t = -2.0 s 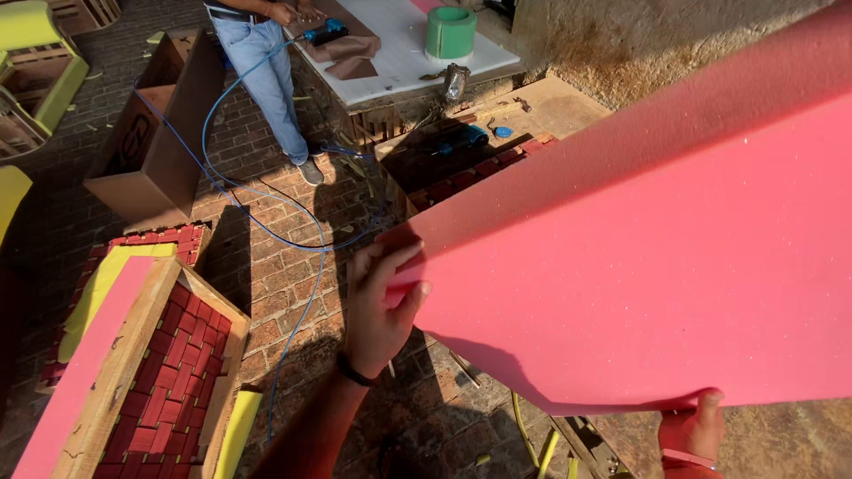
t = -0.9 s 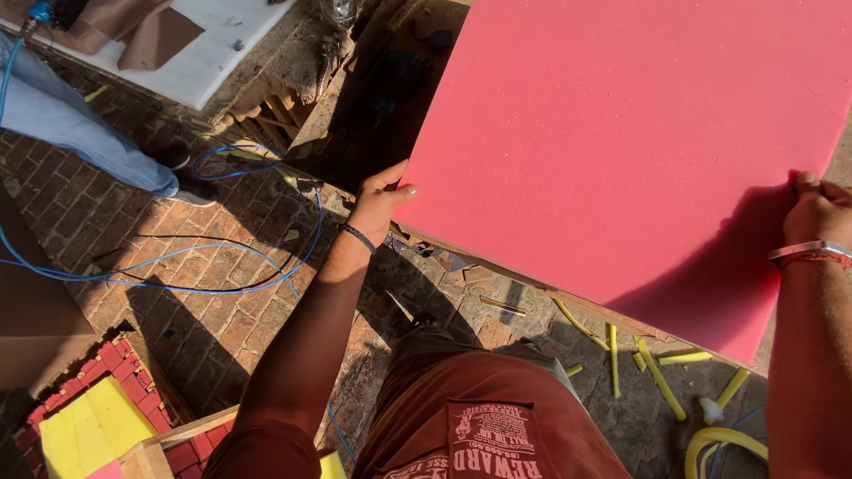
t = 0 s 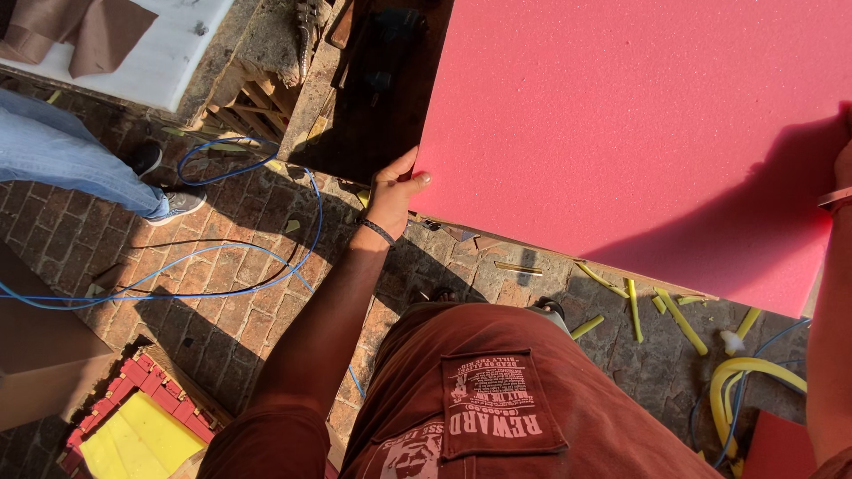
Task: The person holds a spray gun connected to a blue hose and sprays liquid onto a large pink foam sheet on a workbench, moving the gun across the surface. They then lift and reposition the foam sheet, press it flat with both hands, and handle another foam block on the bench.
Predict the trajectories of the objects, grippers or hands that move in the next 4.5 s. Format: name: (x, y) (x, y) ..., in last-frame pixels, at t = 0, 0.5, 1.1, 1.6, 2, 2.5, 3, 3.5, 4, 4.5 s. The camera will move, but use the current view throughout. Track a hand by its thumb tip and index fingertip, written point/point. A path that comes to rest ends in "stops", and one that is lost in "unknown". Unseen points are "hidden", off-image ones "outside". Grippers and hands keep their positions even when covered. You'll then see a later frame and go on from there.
large pink foam block: (646, 100) (651, 98) (638, 99) (604, 101) (594, 106) (590, 108) (592, 116) (613, 85) (628, 75) (635, 83)
left hand: (433, 171)/(429, 139) (436, 166)/(430, 131) (469, 187)/(446, 133) (468, 188)/(443, 135) (600, 248)/(608, 181) (590, 251)/(603, 186) (604, 251)/(615, 183) (546, 191)/(538, 144) (548, 202)/(544, 149) (474, 180)/(468, 123)
right hand: outside/(826, 84) outside/(842, 74) (845, 92)/(842, 96) (818, 92)/(812, 108) (804, 96)/(791, 113) (760, 143)/(794, 119) (709, 245)/(717, 207) (667, 218)/(701, 180) (575, 205)/(600, 159) (575, 214)/(600, 169)

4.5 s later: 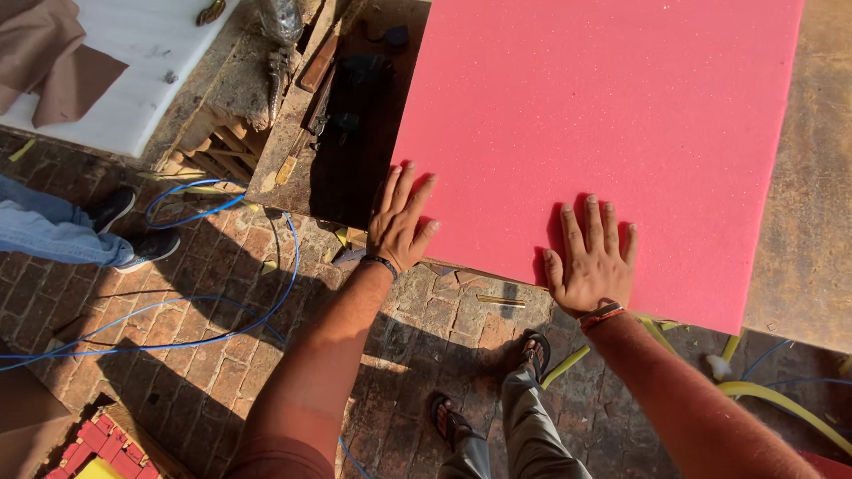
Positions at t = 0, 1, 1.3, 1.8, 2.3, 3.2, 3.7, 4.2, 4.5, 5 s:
large pink foam block: (592, 120) (561, 110) (554, 99) (564, 111) (592, 115) (590, 100) (584, 88) (583, 94) (596, 107) (589, 96)
left hand: (448, 218)/(437, 163) (610, 267)/(596, 207) (594, 252)/(585, 195) (569, 252)/(569, 205) (467, 209)/(451, 154) (468, 165)/(451, 108) (491, 118)/(481, 56) (498, 113)/(469, 52) (508, 114)/(478, 52) (502, 111)/(476, 52)
right hand: (550, 247)/(569, 201) (645, 259)/(646, 212) (632, 247)/(633, 199) (570, 260)/(578, 212) (600, 244)/(604, 198) (544, 110)/(560, 70) outside (499, 10)/outside (515, 22)/outside (511, 26)/(526, 7)

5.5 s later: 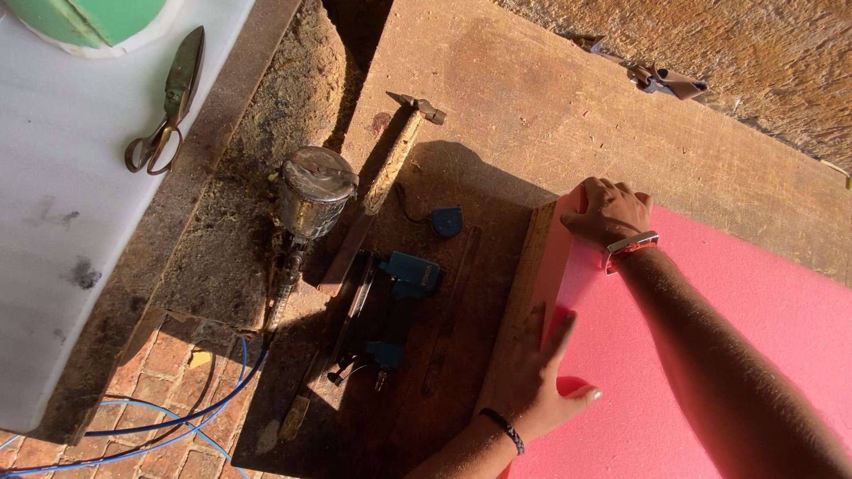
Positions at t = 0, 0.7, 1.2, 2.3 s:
large pink foam block: (699, 406) (700, 435) (675, 422) (676, 423)
left hand: (597, 395)/(568, 305) (598, 414)/(574, 338) (566, 386)/(560, 321) outside/(508, 426)
right hand: (567, 220)/(582, 209) (530, 326)/(537, 260) (493, 312)/(512, 247) (480, 428)/(498, 367)

